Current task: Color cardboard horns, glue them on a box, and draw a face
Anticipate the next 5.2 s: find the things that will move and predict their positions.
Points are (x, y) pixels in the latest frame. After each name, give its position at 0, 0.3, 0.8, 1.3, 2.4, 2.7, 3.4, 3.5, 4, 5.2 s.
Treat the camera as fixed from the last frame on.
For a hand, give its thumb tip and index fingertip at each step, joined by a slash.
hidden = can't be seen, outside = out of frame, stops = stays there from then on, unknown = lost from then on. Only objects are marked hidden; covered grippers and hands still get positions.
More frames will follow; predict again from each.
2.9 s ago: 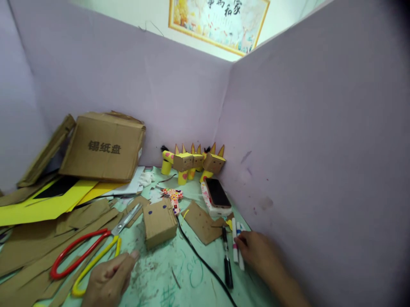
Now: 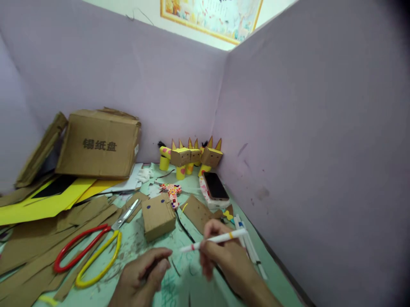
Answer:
white marker with red tip: (217, 240) (190, 233) (187, 245) (200, 224) (216, 223) (205, 210) (203, 232) (195, 232) (195, 233) (209, 239)
small white marker cap: (186, 249) (160, 240) (159, 257) hidden (131, 225) stops
small cardboard box with horns and eyes: (158, 217) (158, 217) (158, 217) (158, 217) (167, 227) stops
left hand: (166, 255)/(170, 252) (156, 248)/(158, 243) (157, 254)/(149, 281) (117, 228)/(122, 222) (156, 237)/(151, 216) (156, 237)/(152, 215) (159, 242)/(160, 215) (159, 242)/(161, 215) (159, 243)/(160, 215) (159, 239)/(160, 214)
right hand: (204, 242)/(209, 239) (173, 230)/(178, 237) (169, 241)/(179, 252) (190, 213)/(188, 220) (200, 212)/(198, 209) (189, 210)/(183, 219) (177, 228)/(177, 236) (173, 229)/(173, 239) (171, 230)/(172, 238) (185, 231)/(185, 242)

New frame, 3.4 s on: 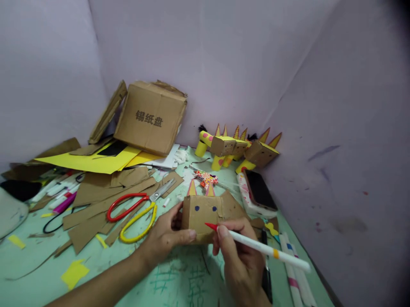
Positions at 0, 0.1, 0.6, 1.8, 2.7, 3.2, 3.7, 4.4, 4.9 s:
white marker with red tip: (256, 246) (243, 240) (240, 240) (261, 257) (252, 253) (250, 253) (247, 252) (251, 246) (262, 252)
right hand: (220, 228)/(217, 235) (214, 226)/(211, 236) (210, 225)/(209, 233) (227, 233)/(224, 245) (221, 230)/(220, 240) (221, 231)/(219, 241) (218, 230)/(216, 240) (222, 227)/(221, 240) (230, 228)/(228, 238)

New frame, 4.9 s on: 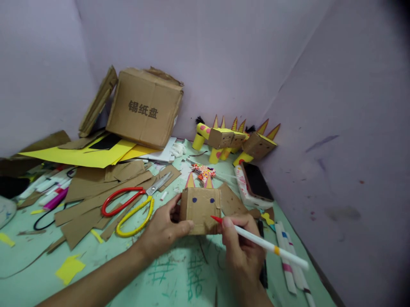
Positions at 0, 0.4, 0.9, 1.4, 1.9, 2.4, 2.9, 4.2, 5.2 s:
white marker with red tip: (259, 241) (251, 240) (240, 234) (238, 234) (238, 234) (240, 232) (254, 237) (256, 231) (265, 235)
right hand: (227, 219)/(225, 229) (219, 218)/(217, 225) (209, 216)/(207, 224) (209, 217)/(208, 225) (208, 216)/(207, 223) (209, 216)/(208, 227) (221, 216)/(220, 225) (226, 213)/(226, 225) (234, 214)/(232, 225)

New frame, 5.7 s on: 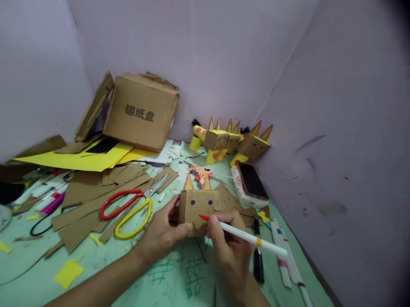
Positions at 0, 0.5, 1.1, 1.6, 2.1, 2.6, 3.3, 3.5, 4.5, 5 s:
white marker with red tip: (243, 235) (235, 231) (237, 228) (233, 230) (232, 231) (249, 233) (252, 230) (251, 231) (247, 228) (249, 226)
right hand: (213, 217)/(212, 226) (206, 217)/(206, 227) (207, 214)/(207, 223) (204, 215)/(203, 223) (204, 217)/(202, 227) (218, 215)/(218, 225) (223, 213)/(221, 223) stops

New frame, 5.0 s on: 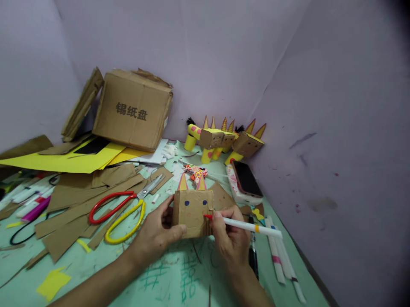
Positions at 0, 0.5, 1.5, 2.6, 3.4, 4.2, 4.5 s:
white marker with red tip: (243, 225) (245, 225) (260, 228) (233, 230) (231, 229) (229, 228) (227, 229)
right hand: (217, 213)/(217, 224) (219, 210)/(219, 222) (230, 208)/(230, 220) (204, 216)/(203, 228) (201, 216)/(202, 228) (199, 214)/(199, 223) (197, 217)/(197, 226)

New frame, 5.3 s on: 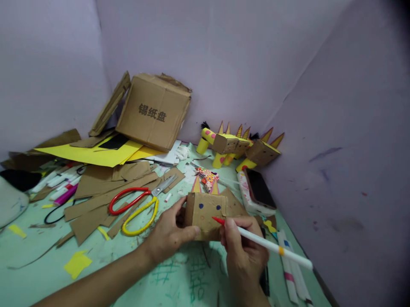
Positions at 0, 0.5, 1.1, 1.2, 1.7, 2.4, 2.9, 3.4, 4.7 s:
white marker with red tip: (263, 241) (286, 240) (282, 240) (277, 240) (247, 236) (246, 233) (244, 233) (242, 234) (240, 234)
left hand: (201, 230)/(198, 198) (197, 221)/(190, 194) (200, 227)/(196, 196) (200, 228)/(196, 196) (201, 229)/(196, 196) (200, 230)/(196, 198) (199, 231)/(197, 199) (199, 230)/(196, 198) (200, 226)/(193, 197)
right hand: (228, 219)/(227, 229) (261, 213)/(257, 214) (250, 219)/(245, 228) (244, 218)/(240, 227) (219, 221)/(215, 231) (218, 218)/(214, 226) (215, 218)/(213, 225) (213, 219)/(210, 228) (214, 219)/(211, 224)

